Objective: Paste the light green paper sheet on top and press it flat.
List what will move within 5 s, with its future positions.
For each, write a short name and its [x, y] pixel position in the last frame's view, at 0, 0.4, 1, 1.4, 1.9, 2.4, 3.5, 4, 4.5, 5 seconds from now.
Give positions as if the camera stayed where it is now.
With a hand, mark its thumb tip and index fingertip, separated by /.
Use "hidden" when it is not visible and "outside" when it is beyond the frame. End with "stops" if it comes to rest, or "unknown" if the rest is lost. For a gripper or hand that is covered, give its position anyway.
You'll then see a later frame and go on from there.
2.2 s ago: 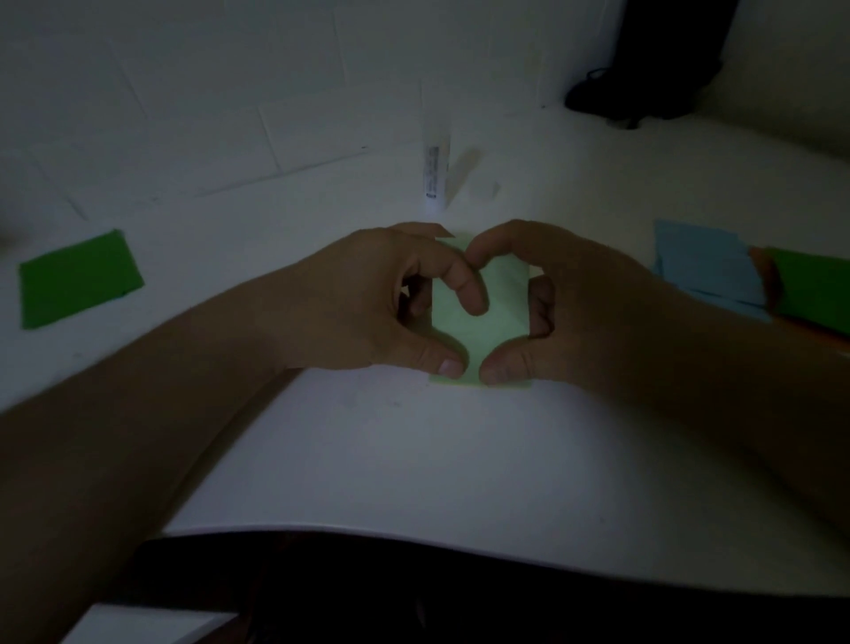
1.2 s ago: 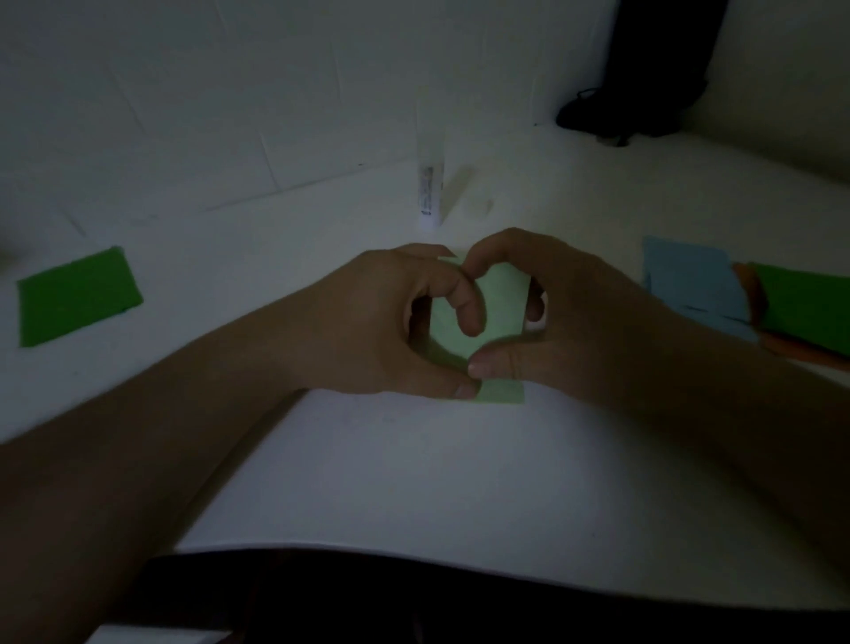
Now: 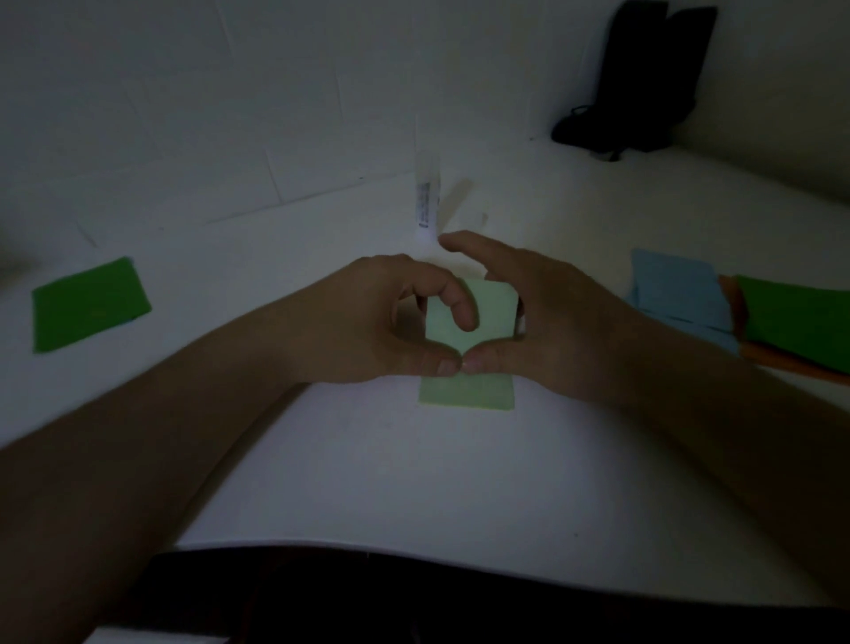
left hand: [459, 368]/[471, 324] [463, 357]/[472, 320] [461, 358]/[480, 325] [456, 350]/[478, 313] [457, 343]/[496, 294] [448, 337]/[481, 273] [443, 318]/[455, 296] [451, 314]/[461, 290] [441, 303]/[451, 284] [452, 299]/[454, 286]
right hand: [455, 369]/[444, 229] [467, 361]/[454, 221] [460, 359]/[446, 223] [463, 348]/[453, 223] [464, 338]/[455, 222] [471, 332]/[469, 255] [470, 320]/[496, 304] [462, 315]/[488, 299] [470, 306]/[493, 287] [467, 292]/[493, 291]

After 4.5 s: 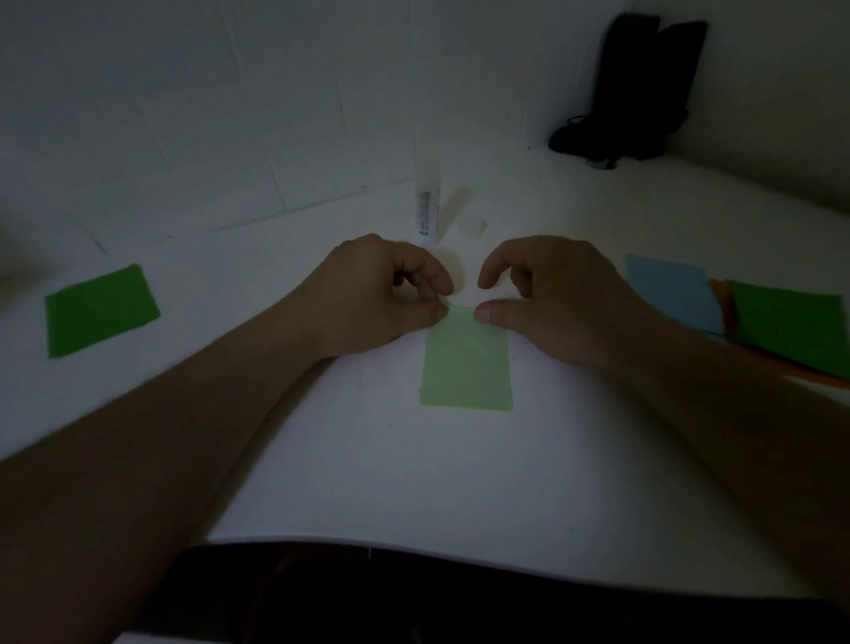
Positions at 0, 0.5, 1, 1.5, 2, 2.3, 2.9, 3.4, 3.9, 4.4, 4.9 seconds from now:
light green paper sheet: [467, 359] [466, 358] [467, 358] [468, 357] [470, 357] [472, 353] [469, 311] [430, 272] [431, 270] [405, 244] [406, 242]
left hand: [440, 309]/[450, 289] [451, 304]/[453, 291] [443, 295]/[447, 281] [457, 361]/[462, 295] [441, 402]/[458, 307] [445, 403]/[456, 304] [447, 261]/[442, 253] [406, 204]/[423, 212] [410, 209]/[423, 233] [371, 183]/[387, 219] [374, 181]/[394, 212]
right hand: [469, 310]/[491, 292] [466, 297]/[491, 296] [476, 304]/[497, 295] [536, 293]/[503, 298] [528, 301]/[505, 307] [482, 298]/[500, 316] [481, 251]/[485, 214] [440, 186]/[423, 225] [435, 209]/[419, 232] [425, 266]/[431, 282] [439, 242]/[473, 268]

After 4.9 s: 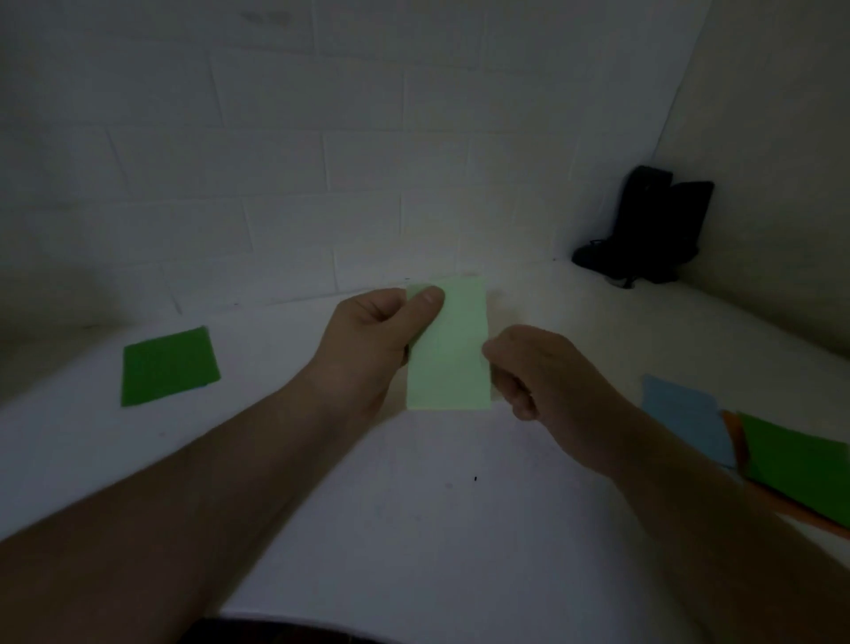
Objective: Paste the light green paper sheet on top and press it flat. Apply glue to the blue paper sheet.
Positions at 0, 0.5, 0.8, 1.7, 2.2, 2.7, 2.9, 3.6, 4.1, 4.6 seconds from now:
light green paper sheet: [448, 344] [495, 373] [508, 356] [478, 333] [468, 331] [457, 333] [384, 326] [175, 356] [174, 362] [169, 361]
left hand: [430, 295]/[442, 320] [484, 389]/[487, 344] [476, 414]/[487, 367] [474, 381]/[478, 336] [463, 371]/[468, 339] [430, 346]/[430, 379] [362, 337]/[343, 373] [140, 360]/[115, 386] [146, 375]/[107, 384] [465, 349]/[471, 353]
right hand: [482, 356]/[508, 381] [505, 311]/[497, 357] [526, 297]/[526, 351] [478, 333]/[475, 346] [495, 356]/[483, 366] [485, 315]/[486, 343] [411, 303]/[419, 330] [174, 343]/[197, 331] [205, 349]/[203, 371] [494, 321]/[485, 310]

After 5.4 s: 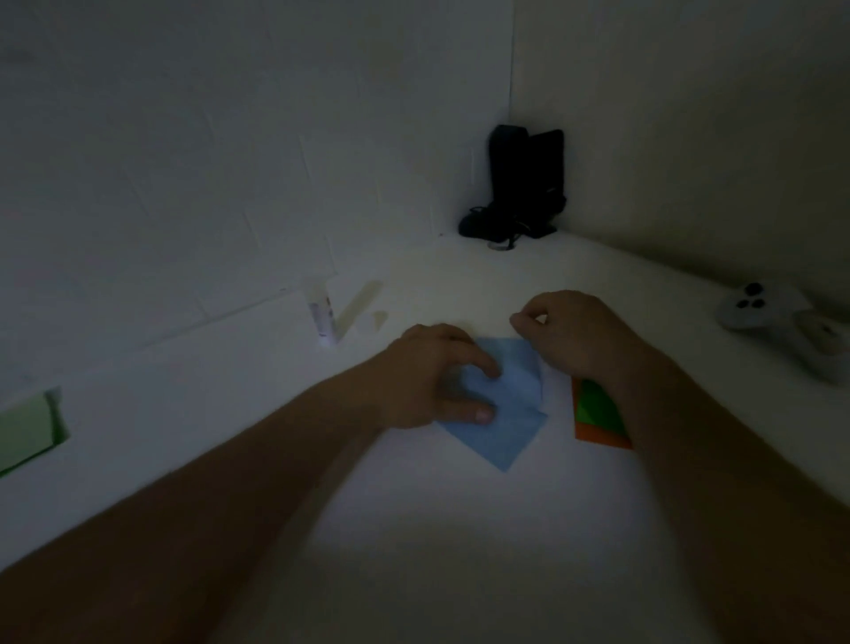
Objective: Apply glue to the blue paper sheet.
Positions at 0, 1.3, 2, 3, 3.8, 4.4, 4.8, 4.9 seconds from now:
glue stick: [320, 312] [320, 312] [338, 291] [349, 312] [276, 371] [283, 372] [278, 367] [274, 371]
blue paper sheet with diagonal crease: [497, 428] [304, 449] stops
blue paper sheet: [506, 373] [250, 406] stops
left hand: [495, 420]/[499, 374] [304, 415]/[307, 401] [296, 426]/[292, 409] [277, 428]/[266, 396] [284, 435]/[270, 398] [286, 435]/[260, 376] [285, 441]/[266, 383] [284, 441]/[276, 389]
right hand: [515, 314]/[526, 327] [294, 323]/[340, 295] [344, 300]/[352, 288] [340, 278]/[349, 310] [253, 374]/[268, 375] [258, 371]/[280, 379] [253, 366]/[270, 372] [253, 374]/[269, 379]

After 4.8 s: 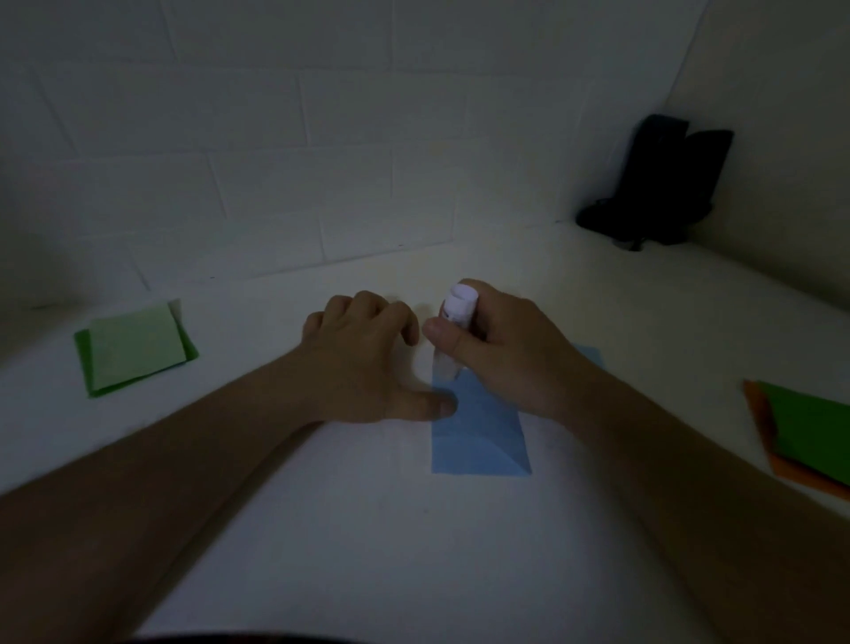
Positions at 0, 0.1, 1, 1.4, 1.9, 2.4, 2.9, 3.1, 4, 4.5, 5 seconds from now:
glue stick: [454, 327] [450, 330] [501, 337] [500, 321] [517, 335] [475, 339] [468, 320] [459, 340] [514, 350] [487, 353] [486, 351]
left hand: [447, 408]/[411, 341] [446, 408]/[417, 349] [447, 416]/[427, 368] [446, 422]/[427, 369] [443, 431]/[431, 371] [444, 428]/[432, 371] [444, 426]/[434, 364] [442, 426]/[432, 362] [442, 430]/[431, 368] [441, 431]/[433, 369] [436, 440]/[435, 369]
right hand: [427, 320]/[450, 331] [424, 328]/[449, 338] [472, 341]/[500, 347] [476, 318]/[496, 334] [489, 335]/[524, 347] [448, 336]/[472, 345] [434, 315]/[456, 331] [428, 337]/[453, 341] [487, 353]/[497, 358] [457, 356]/[473, 362] [461, 349]/[487, 356]

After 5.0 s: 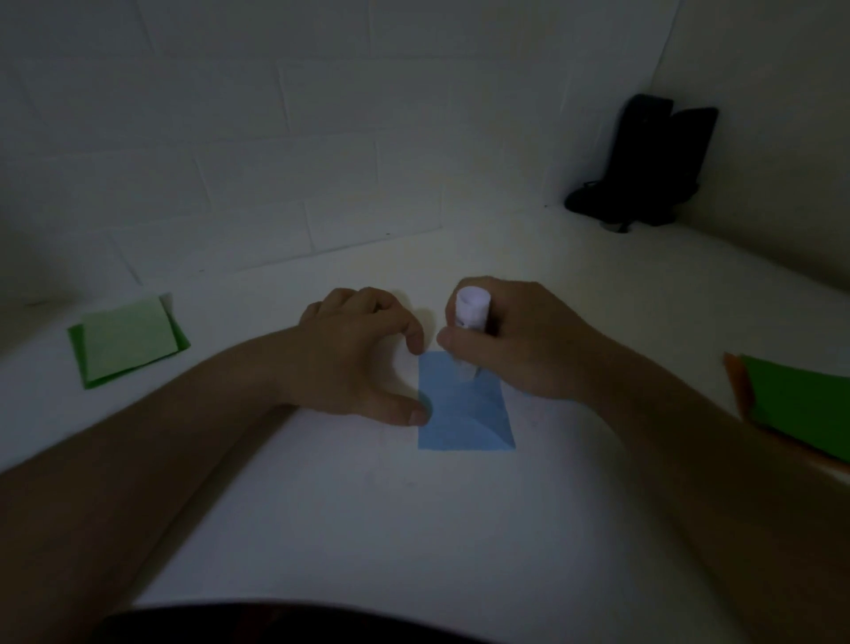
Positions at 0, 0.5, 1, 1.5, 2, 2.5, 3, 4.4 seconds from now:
glue stick: [469, 332] [441, 321] [443, 321] [437, 341] [505, 343] [486, 343] [479, 343] [448, 339]
right hand: [444, 331]/[471, 336] [409, 319]/[429, 329] [411, 323]/[431, 331] [414, 342]/[431, 344] [479, 343]/[512, 350] [454, 346]/[484, 352] [451, 337]/[485, 348] [418, 332]/[443, 341]

